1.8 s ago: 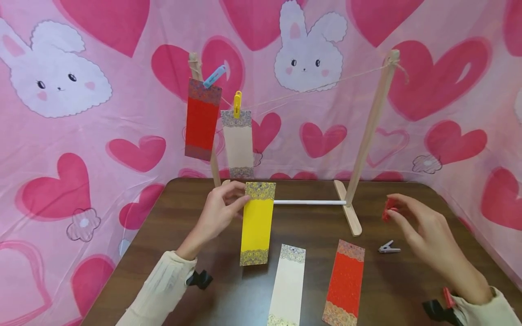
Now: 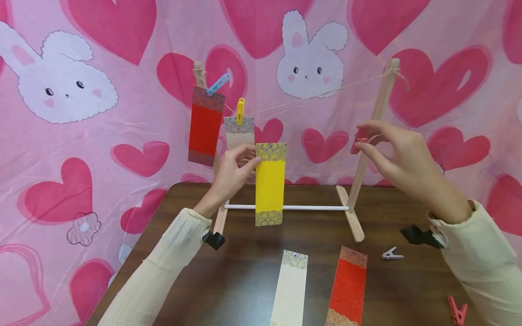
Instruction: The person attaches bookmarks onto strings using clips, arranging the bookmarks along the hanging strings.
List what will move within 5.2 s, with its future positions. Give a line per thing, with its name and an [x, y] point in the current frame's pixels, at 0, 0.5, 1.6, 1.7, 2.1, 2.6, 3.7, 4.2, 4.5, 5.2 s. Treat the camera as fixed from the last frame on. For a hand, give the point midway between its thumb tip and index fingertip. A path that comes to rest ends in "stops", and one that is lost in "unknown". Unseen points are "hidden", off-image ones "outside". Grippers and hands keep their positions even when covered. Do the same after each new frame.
yellow bookmark: [270, 185] [276, 169] [275, 167] [275, 167] [277, 168] [277, 160] [281, 153] stops
red clip: [359, 141] [323, 116] [280, 113] [280, 115] [279, 119] [282, 117] [278, 113] stops
left hand: [261, 156] [264, 140] [265, 138] [264, 139] [267, 138] [264, 149] [262, 194] [258, 214] [258, 225] [277, 254]
right hand: [359, 140] [324, 114] [277, 106] [277, 108] [276, 114] [280, 111] [310, 145] [325, 180] [336, 201] [378, 236]

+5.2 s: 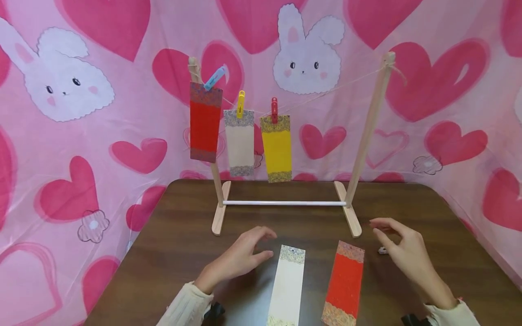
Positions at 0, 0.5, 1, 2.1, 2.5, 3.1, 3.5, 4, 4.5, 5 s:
white bookmark: [287, 289] [287, 289] [290, 292] [295, 301] [296, 304] [306, 312] [311, 318] [296, 295] [293, 258] [296, 259]
gray clip: [383, 250] [385, 247] [389, 245] [385, 245] [384, 244] [384, 244] [384, 245] [385, 244] [390, 241] [390, 237]
left hand: [275, 249] [290, 262] [293, 262] [287, 272] [290, 275] [299, 283] [299, 288] [296, 254] [294, 236] [291, 238]
right hand: [375, 230] [393, 243] [392, 246] [393, 252] [392, 250] [393, 250] [392, 250] [394, 249] [398, 247] [399, 242]

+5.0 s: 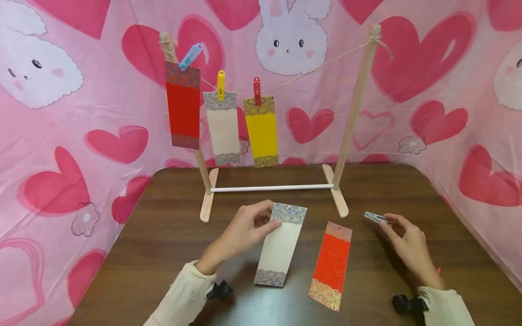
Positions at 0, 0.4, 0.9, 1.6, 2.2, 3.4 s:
white bookmark: [280, 245] [274, 218] [275, 209] [284, 187] [289, 162] [297, 142]
gray clip: [376, 218] [372, 200] [375, 184] [374, 153] [367, 126] [321, 57]
left hand: [278, 225] [269, 199] [271, 190] [280, 164] [284, 135] [289, 114]
right hand: [385, 222] [385, 201] [383, 185] [385, 153] [377, 122] [326, 48]

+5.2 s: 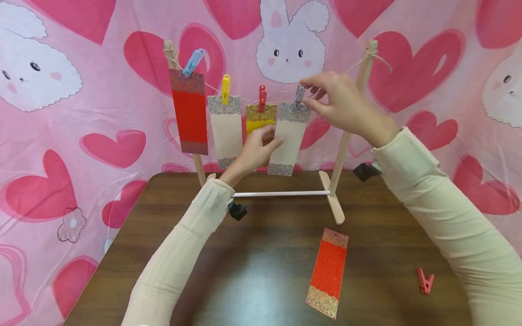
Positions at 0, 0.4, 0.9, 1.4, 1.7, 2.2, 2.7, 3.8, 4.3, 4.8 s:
red bookmark: [328, 272] [328, 272] [328, 272] [328, 272] [328, 272] [328, 272] [328, 272] [328, 275] [330, 286] [336, 291]
left hand: [284, 134] [273, 152] [270, 171] [269, 188] [270, 199] [283, 217] [297, 231] [343, 247] [340, 264] [332, 261]
right hand: [303, 91] [313, 107] [328, 141] [344, 169] [354, 182] [389, 205] [416, 233] [425, 261] stops

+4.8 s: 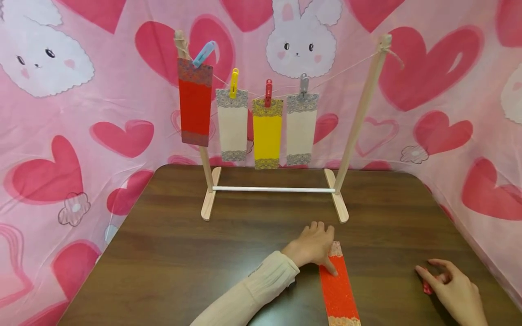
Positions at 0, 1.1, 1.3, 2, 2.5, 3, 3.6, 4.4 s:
red bookmark: [338, 289] [348, 272] [348, 261] [349, 248] [355, 243] [326, 204] [323, 182] [333, 142]
red clip: [427, 287] [427, 287] [427, 287] [428, 286] [423, 275] [406, 220] [394, 177] [386, 99]
left hand: [335, 260] [350, 230] [351, 223] [353, 226] [353, 217] [319, 179] [324, 158] [324, 118]
right hand: [429, 266] [431, 267] [431, 267] [431, 268] [428, 264] [414, 218] [409, 180] [396, 94]

